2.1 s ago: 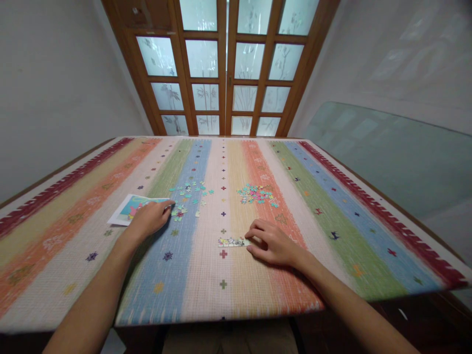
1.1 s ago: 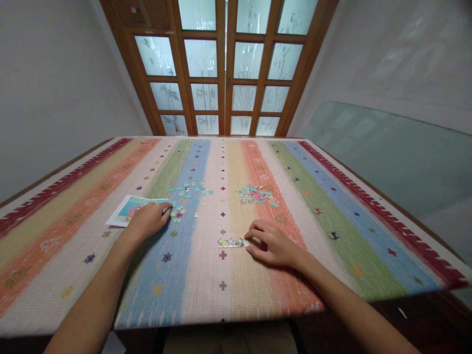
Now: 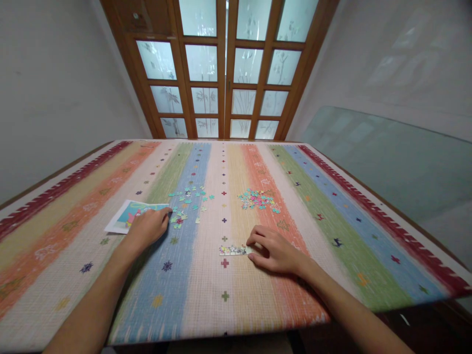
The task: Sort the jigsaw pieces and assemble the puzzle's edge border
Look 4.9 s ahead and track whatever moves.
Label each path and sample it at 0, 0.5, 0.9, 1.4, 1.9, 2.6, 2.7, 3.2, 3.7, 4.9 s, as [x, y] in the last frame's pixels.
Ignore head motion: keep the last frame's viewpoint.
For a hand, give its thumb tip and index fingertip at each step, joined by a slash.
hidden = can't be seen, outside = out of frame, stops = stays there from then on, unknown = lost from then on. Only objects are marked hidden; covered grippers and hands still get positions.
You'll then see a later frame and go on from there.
small pale edge jigsaw piece: hidden hidden hidden hidden hidden [201, 210] [202, 209] [203, 212] [204, 211] [215, 250]
left hand: [165, 216]/[169, 214] [166, 217]/[168, 215] [166, 218]/[169, 215] [168, 215]/[169, 215] [191, 214]/[189, 210] [202, 212]/[205, 212] [199, 212]/[206, 209] [205, 214]/[204, 213] [205, 213]/[203, 213] [213, 255]/[214, 252]

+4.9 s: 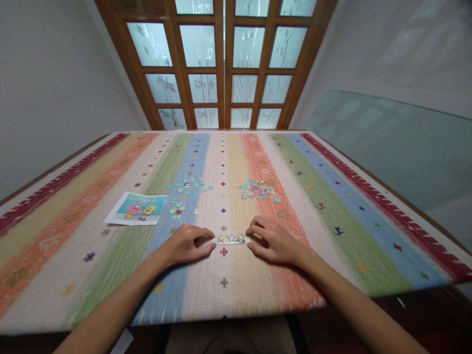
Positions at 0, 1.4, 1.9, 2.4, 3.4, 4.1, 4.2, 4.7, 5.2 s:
left hand: [212, 245]/[214, 242] [216, 242]/[217, 242] [215, 244]/[217, 241] [215, 244]/[216, 241] [215, 245]/[217, 239] [184, 209]/[184, 205] [180, 207]/[179, 205] [183, 209]/[183, 207] [193, 206]/[193, 201]

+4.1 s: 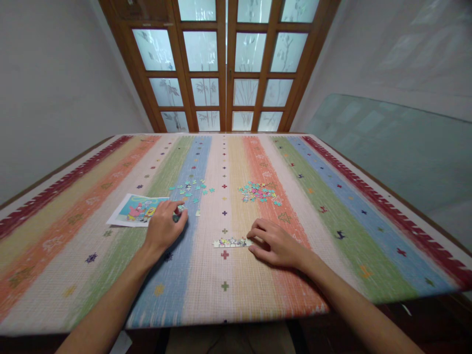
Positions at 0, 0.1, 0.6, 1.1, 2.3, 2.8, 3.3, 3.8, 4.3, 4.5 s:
left hand: [185, 211]/[186, 207] [181, 209]/[181, 207] [185, 211]/[184, 209] [194, 208]/[194, 203] [179, 205]/[185, 203] [172, 213]/[178, 212] [194, 217]/[200, 212] [196, 217]/[198, 215] stops

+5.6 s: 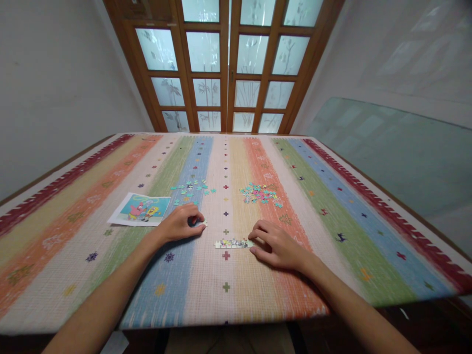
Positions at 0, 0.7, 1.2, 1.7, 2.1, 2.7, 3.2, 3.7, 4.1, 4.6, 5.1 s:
small whitish edge jigsaw piece: [204, 223] [211, 243] stops
left hand: [203, 225]/[200, 226] [207, 244]/[205, 246] [209, 246]/[207, 248] [210, 245]/[208, 247] [212, 245]/[211, 248] [214, 245]/[214, 247] [215, 247]/[214, 248] [212, 247]/[211, 247] [212, 250]/[211, 247] [208, 249]/[211, 247] [206, 248]/[211, 247]

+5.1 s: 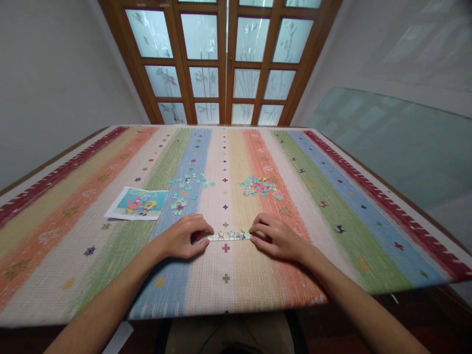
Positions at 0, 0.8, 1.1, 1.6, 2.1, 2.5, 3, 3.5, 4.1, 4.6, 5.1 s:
small pale green jigsaw piece: hidden hidden hidden hidden hidden hidden [203, 173] [221, 181] [247, 226] [252, 229] [253, 234]
left hand: [206, 241]/[210, 240] [205, 239]/[211, 238] [206, 239]/[212, 237] [208, 227]/[211, 231] [201, 207]/[203, 207] [200, 178]/[198, 176] [202, 176]/[201, 177] [220, 184]/[220, 183] [248, 226]/[247, 226] [237, 220]/[239, 221] [212, 219]/[215, 221]
right hand: [254, 237]/[251, 238] [253, 237]/[251, 238] [253, 237]/[251, 237] [257, 234]/[250, 236] [257, 234]/[251, 237] [256, 232]/[251, 237] [257, 228]/[253, 232] [257, 226]/[252, 226] [252, 233]/[251, 226] [254, 233]/[254, 228] [256, 237]/[259, 237]

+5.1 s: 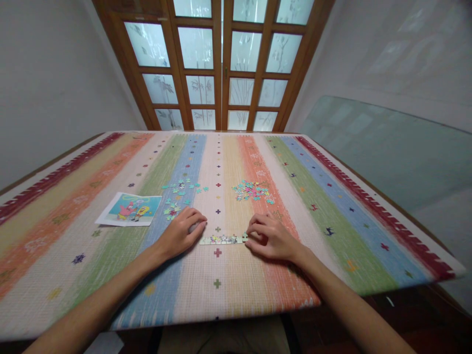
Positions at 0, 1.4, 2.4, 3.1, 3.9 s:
left hand: [204, 224]/[207, 226] [209, 241]/[212, 241] [209, 242]/[212, 240] [179, 214]/[180, 208] [178, 210]/[179, 208]
right hand: [248, 241]/[251, 241] [246, 237]/[247, 240] [247, 243]/[246, 239] [248, 244]/[241, 229] [248, 242]/[239, 227]

